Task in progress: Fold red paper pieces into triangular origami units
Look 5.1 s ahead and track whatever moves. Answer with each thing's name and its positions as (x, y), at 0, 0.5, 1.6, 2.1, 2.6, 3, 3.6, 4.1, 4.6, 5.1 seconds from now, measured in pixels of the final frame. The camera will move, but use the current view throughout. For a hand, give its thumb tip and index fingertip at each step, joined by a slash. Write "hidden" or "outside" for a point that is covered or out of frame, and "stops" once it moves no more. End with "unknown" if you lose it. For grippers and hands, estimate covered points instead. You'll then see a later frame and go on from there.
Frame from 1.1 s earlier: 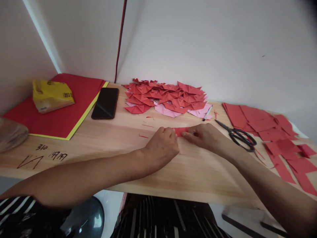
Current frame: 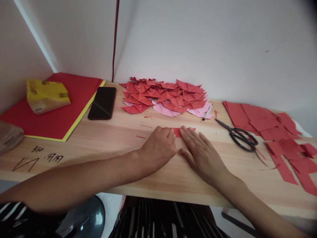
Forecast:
left hand: (170, 143)/(172, 138) (170, 143)/(172, 140) (176, 137)/(176, 131) (177, 135)/(176, 137) (177, 139)/(174, 142) (176, 142)/(175, 144) (175, 143)/(176, 144) (176, 144)/(177, 144) (176, 143)/(177, 143) (174, 146)/(175, 145)
right hand: (183, 148)/(181, 131) (178, 156)/(174, 137) (183, 136)/(185, 132) (185, 136)/(187, 137) (186, 142)/(184, 143) (185, 141)/(186, 143) (185, 141)/(189, 144) (186, 141)/(188, 143) (194, 142)/(185, 135) (190, 154)/(184, 141)

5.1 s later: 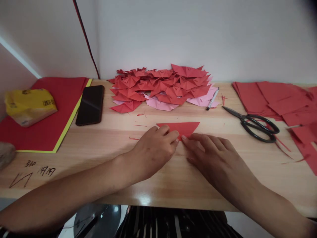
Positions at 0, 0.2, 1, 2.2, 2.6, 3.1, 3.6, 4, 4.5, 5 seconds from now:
red paper origami piece: (180, 129) (181, 129) (180, 129) (175, 126) (175, 125) (175, 125) (176, 125) (173, 124) (179, 127) (178, 126)
left hand: (172, 146)/(174, 144) (172, 147)/(173, 145) (177, 140)/(175, 136) (169, 133)/(170, 134) (169, 134)/(171, 132) (169, 136)/(173, 130) (168, 136)/(172, 131) (167, 138)/(175, 128) (168, 139)/(173, 134) (169, 139)/(175, 131)
right hand: (191, 153)/(184, 139) (190, 155)/(182, 139) (188, 139)/(186, 136) (181, 122)/(184, 127) (181, 121)/(185, 125) (181, 122)/(185, 125) (184, 123)/(176, 115) (176, 148)/(173, 125) (188, 148)/(187, 126) (176, 148)/(174, 127)

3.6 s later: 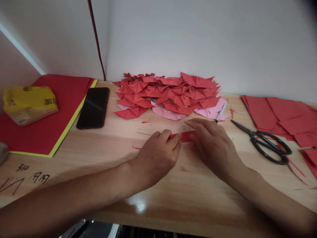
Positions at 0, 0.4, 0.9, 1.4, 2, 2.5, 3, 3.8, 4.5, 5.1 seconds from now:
red paper origami piece: (184, 137) (181, 136) (187, 139) (186, 138) (182, 137) (186, 150) (184, 144) (196, 142) (204, 140) (204, 140)
left hand: (174, 148)/(178, 142) (174, 150)/(183, 140) (174, 152)/(180, 146) (175, 151)/(182, 142) (169, 151)/(179, 143) (169, 149)/(177, 142) (173, 152)/(176, 146) (189, 151)/(193, 138) (209, 152)/(204, 134) (209, 151)/(201, 134)
right hand: (192, 136)/(185, 126) (181, 162)/(180, 136) (196, 164)/(195, 139) (182, 162)/(181, 138) (185, 159)/(185, 137) (178, 200)/(181, 171) (185, 175)/(183, 152) (182, 168)/(188, 149) (184, 165)/(187, 151) (182, 165)/(188, 150)

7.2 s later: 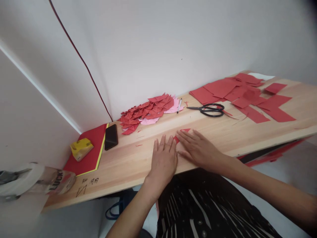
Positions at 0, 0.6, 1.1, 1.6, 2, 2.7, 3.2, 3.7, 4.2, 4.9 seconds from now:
red paper origami piece: (177, 138) (179, 136) (179, 136) (178, 137) (176, 139) (175, 136) (170, 129) stops
left hand: (175, 152)/(175, 140) (179, 156)/(178, 144) (178, 156)/(178, 143) (178, 156)/(177, 143) (174, 160)/(175, 147) (171, 136)/(172, 137) (167, 127)/(170, 129) (166, 127)/(169, 129) (167, 127)/(170, 131) (167, 130)/(169, 128)
right hand: (179, 150)/(176, 136) (185, 143)/(183, 131) (184, 142)/(182, 130) (185, 146)/(180, 132) (181, 153)/(176, 138) (177, 131)/(179, 135) (172, 125)/(172, 127) stops

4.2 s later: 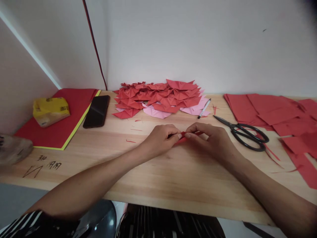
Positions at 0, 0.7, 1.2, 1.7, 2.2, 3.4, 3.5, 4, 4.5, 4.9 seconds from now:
red paper origami piece: (182, 138) (182, 140) (183, 141) (181, 138) (180, 135) (178, 136) stops
left hand: (180, 135)/(182, 142) (178, 139)/(182, 137) (177, 140)/(184, 142) (179, 137)/(179, 140) (176, 142)/(176, 139) (178, 151)/(174, 140) (177, 151)/(175, 139) (175, 150)/(176, 137) (177, 150)/(176, 138) (171, 147)/(174, 135)
right hand: (187, 134)/(187, 138) (187, 136)/(187, 137) (186, 138)/(186, 142) (185, 136)/(184, 140) (185, 141)/(182, 140) (186, 148)/(185, 133) (183, 150)/(181, 132) (183, 155)/(180, 137) (177, 155)/(175, 135) (178, 155)/(176, 136)

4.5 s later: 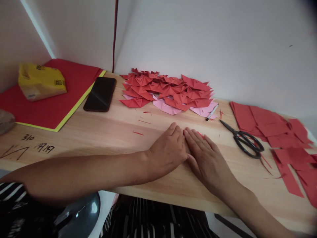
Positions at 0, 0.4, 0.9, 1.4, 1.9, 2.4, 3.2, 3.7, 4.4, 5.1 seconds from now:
red paper origami piece: (184, 134) (185, 133) (188, 134) (186, 134) (187, 134) (184, 135) (188, 132) (191, 135) (180, 134) (181, 133)
left hand: (185, 148)/(185, 136) (181, 144)/(184, 132) (183, 152)/(184, 135) (182, 150)/(185, 134) (183, 151)/(185, 135) (181, 149)/(185, 134) (180, 133)/(182, 130) (187, 135)/(189, 135) (180, 133)/(180, 133) (174, 140)/(178, 143)
right hand: (185, 153)/(183, 133) (184, 152)/(184, 133) (192, 154)/(194, 133) (184, 153)/(184, 133) (193, 153)/(192, 135) (185, 151)/(183, 132) (195, 136)/(189, 132) (197, 133)/(195, 136) (190, 143)/(180, 132) (189, 148)/(175, 139)

